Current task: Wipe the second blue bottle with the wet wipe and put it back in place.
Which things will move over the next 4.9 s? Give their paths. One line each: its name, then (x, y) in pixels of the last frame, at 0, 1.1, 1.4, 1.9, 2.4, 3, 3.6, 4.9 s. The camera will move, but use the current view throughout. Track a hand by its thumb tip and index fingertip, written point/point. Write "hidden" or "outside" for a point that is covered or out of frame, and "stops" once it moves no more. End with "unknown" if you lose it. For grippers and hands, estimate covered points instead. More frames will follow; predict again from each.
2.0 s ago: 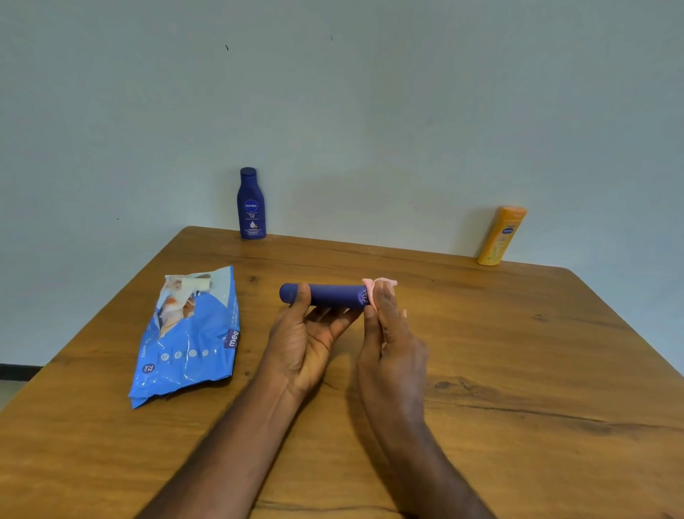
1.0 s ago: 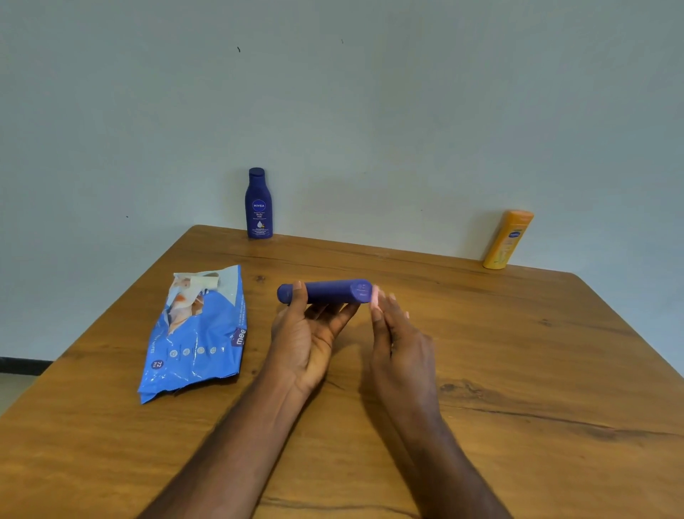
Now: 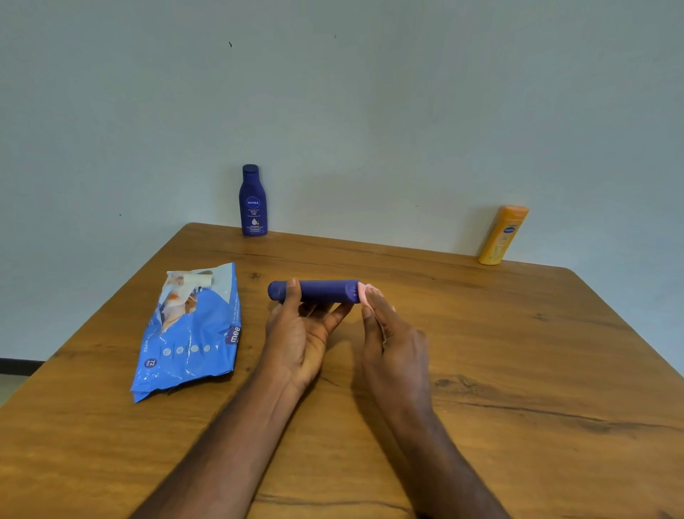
plain dark blue bottle: (315, 291) (312, 291) (317, 290) (316, 291) (331, 291) (337, 303) (355, 316) (335, 316)
pink wet wipe: (366, 294) (349, 296) (365, 295) (362, 295) (405, 306) (344, 295) (376, 287) (327, 318)
left hand: (303, 284)/(312, 286) (298, 283)/(309, 285) (303, 282)/(312, 284) (301, 281)/(310, 283) (306, 280)/(326, 281) (322, 287)/(350, 286) (344, 294)/(363, 297) (319, 284)/(352, 289)
right hand: (368, 312)/(375, 281) (350, 321)/(358, 282) (363, 313)/(375, 280) (363, 315)/(371, 280) (428, 298)/(407, 304) (348, 322)/(347, 284) (378, 300)/(359, 281) (346, 337)/(324, 314)

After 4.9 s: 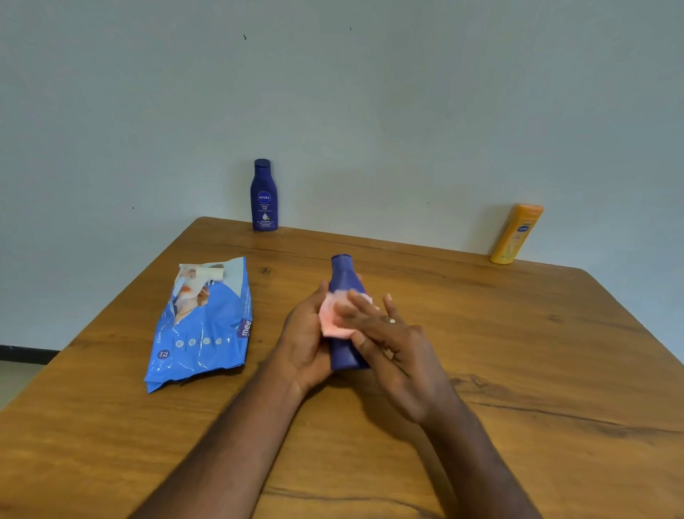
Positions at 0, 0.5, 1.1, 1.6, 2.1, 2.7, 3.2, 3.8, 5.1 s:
plain dark blue bottle: (346, 312) (337, 309) (335, 317) (347, 322) (388, 333) (365, 299) (375, 303) (382, 301) (384, 319)
pink wet wipe: (339, 314) (333, 352) (337, 299) (431, 301) (434, 283) (436, 265) (425, 280) (426, 280) (485, 286)
left hand: (330, 280)/(364, 285) (313, 272)/(346, 296) (326, 268)/(339, 286) (358, 292)/(360, 293) (410, 319)/(401, 288) (380, 307)/(373, 257) (394, 311)/(373, 272) (392, 315)/(378, 262) (406, 328)/(389, 316)
right hand: (358, 333)/(336, 309) (352, 334)/(334, 343) (355, 323)/(337, 300) (444, 300)/(433, 295) (437, 286)/(414, 275) (445, 279)/(428, 264) (423, 293)/(405, 280) (422, 295)/(400, 282) (490, 294)/(470, 293)

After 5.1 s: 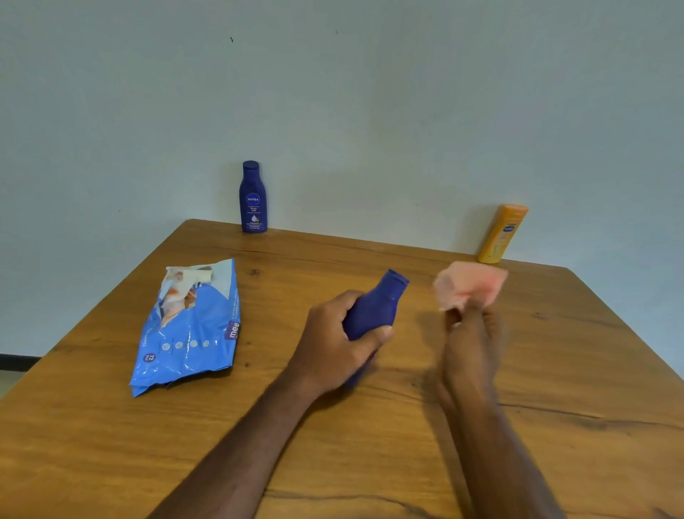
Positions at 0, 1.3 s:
plain dark blue bottle: (371, 319) (336, 324)
pink wet wipe: (469, 285) (332, 304)
left hand: (393, 327)/(376, 316) (339, 291)/(365, 299)
right hand: (475, 292)/(455, 291) (346, 331)/(334, 289)

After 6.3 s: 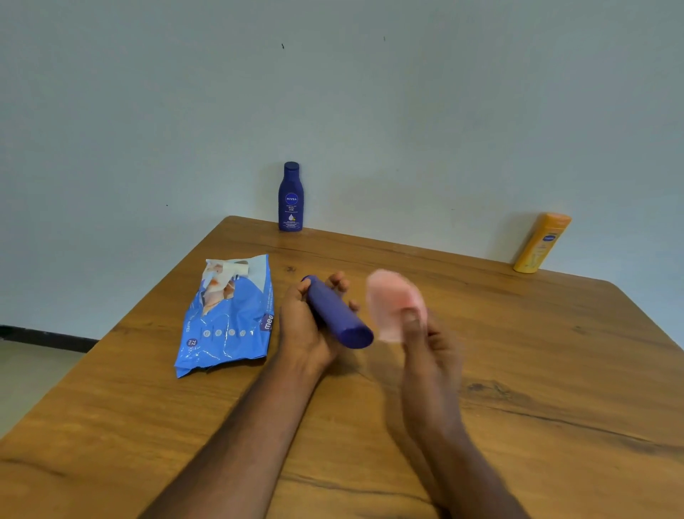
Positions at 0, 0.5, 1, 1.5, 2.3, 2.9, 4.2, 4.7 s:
plain dark blue bottle: (336, 312) (339, 326) (338, 310) (350, 328) (366, 339) (391, 308) (373, 296) (403, 323)
pink wet wipe: (393, 303) (343, 309) (332, 363) (356, 300) (436, 290) (427, 297) (441, 305) (440, 297)
left hand: (313, 279)/(335, 277) (341, 276)/(362, 275) (332, 270)/(355, 266) (353, 279)/(376, 272) (368, 283)/(398, 309) (414, 300)/(411, 300) (393, 288)/(375, 255) (429, 329)/(409, 276)
right hand: (404, 319)/(392, 305) (355, 333)/(350, 297) (351, 355)/(319, 357) (363, 329)/(360, 287) (445, 295)/(436, 275) (433, 295)/(406, 287) (458, 302)/(438, 294) (435, 300)/(429, 273)

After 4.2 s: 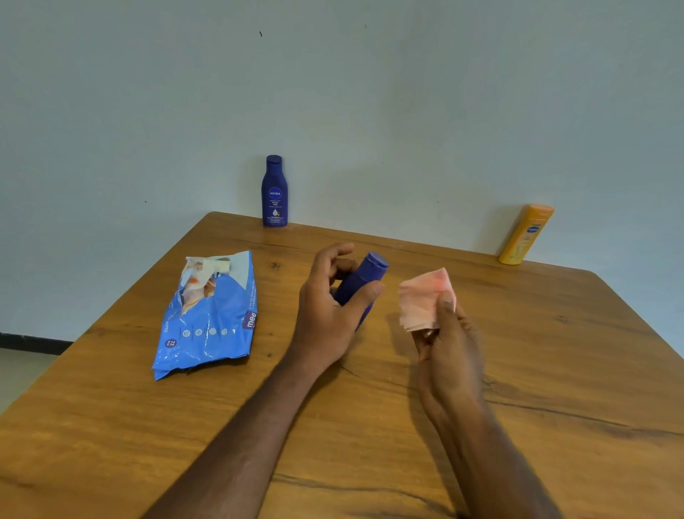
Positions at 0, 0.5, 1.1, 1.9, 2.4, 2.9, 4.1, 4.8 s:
plain dark blue bottle: (357, 291) (388, 317) (345, 286) (362, 302) (333, 287) (342, 284) (331, 278) (340, 280)
pink wet wipe: (425, 299) (424, 290) (339, 302) (374, 286) (334, 324) (335, 323) (360, 286) (393, 291)
left hand: (376, 282)/(358, 249) (413, 323)/(393, 270) (331, 274)/(363, 280) (352, 284)/(382, 286) (314, 272)/(350, 277) (326, 275)/(356, 285) (324, 270)/(317, 266) (332, 269)/(311, 260)
right hand: (443, 295)/(422, 287) (419, 293)/(413, 266) (348, 332)/(346, 283) (379, 311)/(380, 270) (358, 343)/(327, 323) (355, 340)/(330, 316) (359, 317)/(367, 275) (393, 305)/(390, 273)

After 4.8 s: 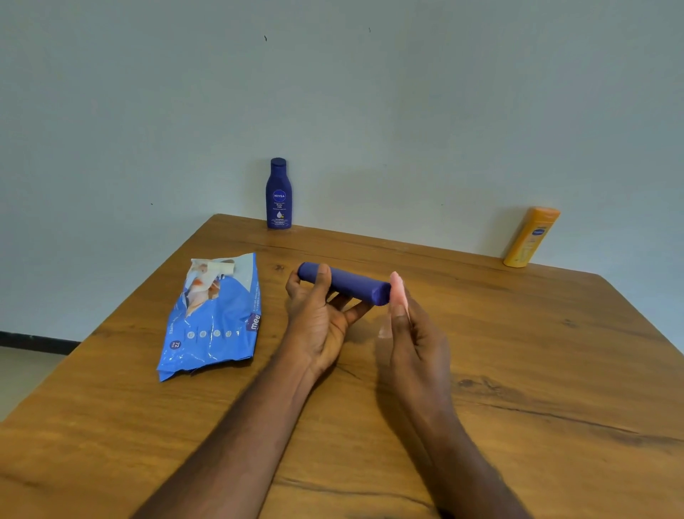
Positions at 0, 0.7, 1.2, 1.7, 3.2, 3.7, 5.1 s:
plain dark blue bottle: (343, 282) (338, 279) (334, 277) (355, 296) (351, 301) (375, 319) (345, 298)
pink wet wipe: (397, 294) (380, 287) (364, 288) (409, 308) (370, 303) (386, 288) (386, 320)
left hand: (335, 272)/(315, 262) (320, 269)/(319, 264) (319, 268)/(320, 263) (335, 278)/(349, 271) (340, 282)/(356, 284) (371, 295)/(396, 291) (326, 266)/(334, 272)
right hand: (396, 308)/(394, 276) (374, 319)/(381, 275) (364, 323)/(371, 277) (426, 304)/(403, 313) (374, 318)/(367, 288) (386, 316)/(395, 274) (360, 322)/(360, 296)

